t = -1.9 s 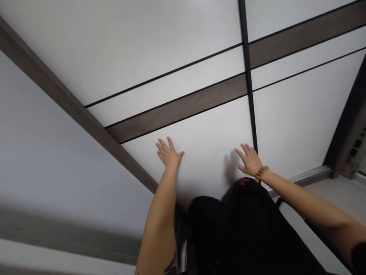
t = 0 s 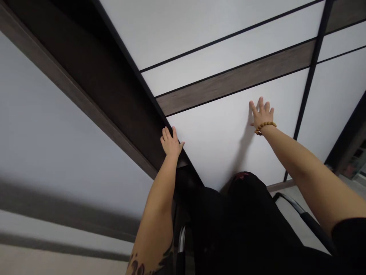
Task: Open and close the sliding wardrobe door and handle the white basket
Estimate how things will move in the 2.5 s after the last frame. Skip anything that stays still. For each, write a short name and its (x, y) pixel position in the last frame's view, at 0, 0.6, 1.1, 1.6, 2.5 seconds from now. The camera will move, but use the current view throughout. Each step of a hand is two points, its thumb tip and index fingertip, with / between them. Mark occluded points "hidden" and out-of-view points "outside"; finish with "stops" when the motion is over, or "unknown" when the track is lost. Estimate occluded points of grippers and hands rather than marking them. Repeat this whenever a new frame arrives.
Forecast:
white sliding wardrobe door with wood stripe: (234, 80) (242, 82) (247, 79) (260, 81) (266, 82)
left hand: (183, 142)/(172, 127) (186, 145)/(184, 128) (199, 181)/(197, 167) (214, 216)/(218, 205) (215, 213)/(218, 206)
right hand: (250, 122)/(252, 103) (189, 144)/(186, 127) (197, 142)/(198, 124) (212, 136)/(214, 118) (233, 137)/(238, 121)

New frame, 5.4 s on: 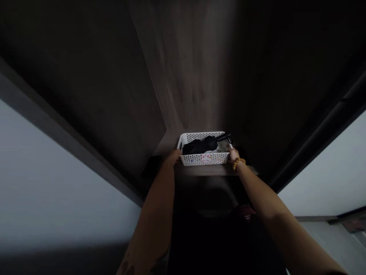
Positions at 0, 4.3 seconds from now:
white sliding wardrobe door with wood stripe: (337, 172) outside
white perforated plastic basket: (204, 150) (227, 180)
left hand: (183, 148)/(180, 149) (294, 185)/(312, 169)
right hand: (225, 146)/(225, 147) (253, 179)/(264, 164)

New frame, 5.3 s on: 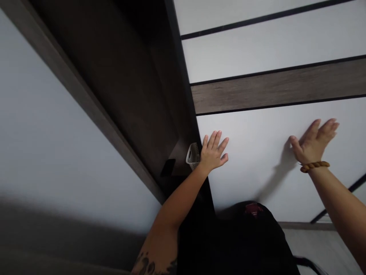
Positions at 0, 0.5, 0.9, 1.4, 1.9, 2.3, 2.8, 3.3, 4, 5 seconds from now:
white sliding wardrobe door with wood stripe: (280, 92) (256, 93) (256, 90) (259, 89) (262, 87) (266, 86) (319, 80) (319, 80) (283, 83) (271, 88)
left hand: (226, 154)/(227, 139) (229, 141)/(219, 124) (223, 139)/(210, 123) (224, 137)/(204, 121) (222, 137)/(201, 122) (222, 135)/(202, 121) (280, 82)/(267, 135) (260, 126)/(246, 132) (226, 143)/(201, 122) (220, 149)/(199, 131)
right hand: (288, 139)/(316, 120) (279, 152)/(297, 131) unknown

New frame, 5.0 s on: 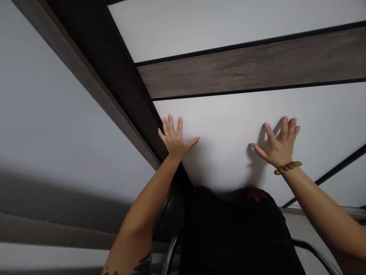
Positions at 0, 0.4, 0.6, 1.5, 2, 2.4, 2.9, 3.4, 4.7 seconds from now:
white sliding wardrobe door with wood stripe: (252, 70) (255, 70) (253, 71) (241, 89) (249, 102) (265, 104) (286, 123) (281, 157) (281, 157)
left hand: (201, 137)/(181, 118) (178, 129)/(160, 119) (183, 129)/(180, 124) (197, 156)/(191, 143) (193, 225)/(199, 208) (188, 236)/(199, 211) (189, 231)/(199, 210) (190, 216)/(200, 198) (190, 137)/(186, 135)
right hand: (255, 145)/(266, 123) (258, 145)/(273, 123) (263, 145)/(278, 123) (196, 147)/(198, 129) (209, 143)/(211, 127) (222, 144)/(226, 131) (238, 171)/(240, 157) (249, 174)/(250, 161) (203, 136)/(210, 130)

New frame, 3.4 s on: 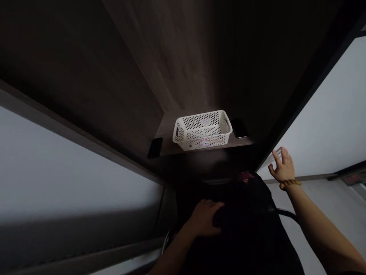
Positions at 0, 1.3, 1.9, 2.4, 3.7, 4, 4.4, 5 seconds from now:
white perforated plastic basket: (202, 131) (200, 129) (197, 115) (194, 108) (192, 102) (192, 103) (186, 102) (198, 105)
black folded umbrella: hidden (203, 128) (202, 116) (200, 109) (199, 103) (200, 104) (196, 103) (202, 101)
left hand: (222, 235)/(225, 206) (192, 130)/(184, 127) (188, 116)/(183, 115) (187, 108)/(183, 106) (181, 100)/(177, 97) (194, 130)/(190, 122) (195, 134)/(191, 128) (198, 146)/(192, 138)
right hand: (270, 164)/(271, 150) (210, 127)/(216, 117) (204, 114)/(210, 108) (202, 106)/(207, 101) (200, 100)/(207, 97) (201, 101)/(206, 97) (198, 108)/(199, 97) (206, 156)/(205, 144)

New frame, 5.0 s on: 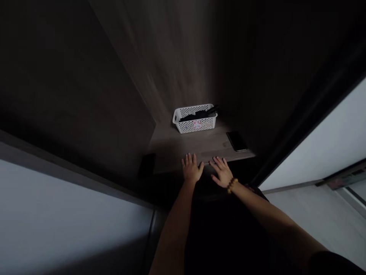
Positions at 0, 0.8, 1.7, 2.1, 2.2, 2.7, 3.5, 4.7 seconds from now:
white sliding wardrobe door with wood stripe: (332, 141) outside outside outside outside outside (333, 44) (348, 24)
left hand: (201, 163)/(193, 154) (218, 216)/(216, 204) (255, 208)/(260, 196) (277, 161)/(291, 146) (270, 156)/(287, 140) (243, 161)/(268, 145) (267, 174)/(258, 144) (257, 169)/(248, 146)
right hand: (211, 175)/(209, 161) (297, 149)/(310, 137) (259, 174)/(268, 156) (255, 189)/(252, 171) (263, 186)/(263, 169) (327, 154)/outside (316, 170)/(357, 150) (314, 155)/(343, 136)

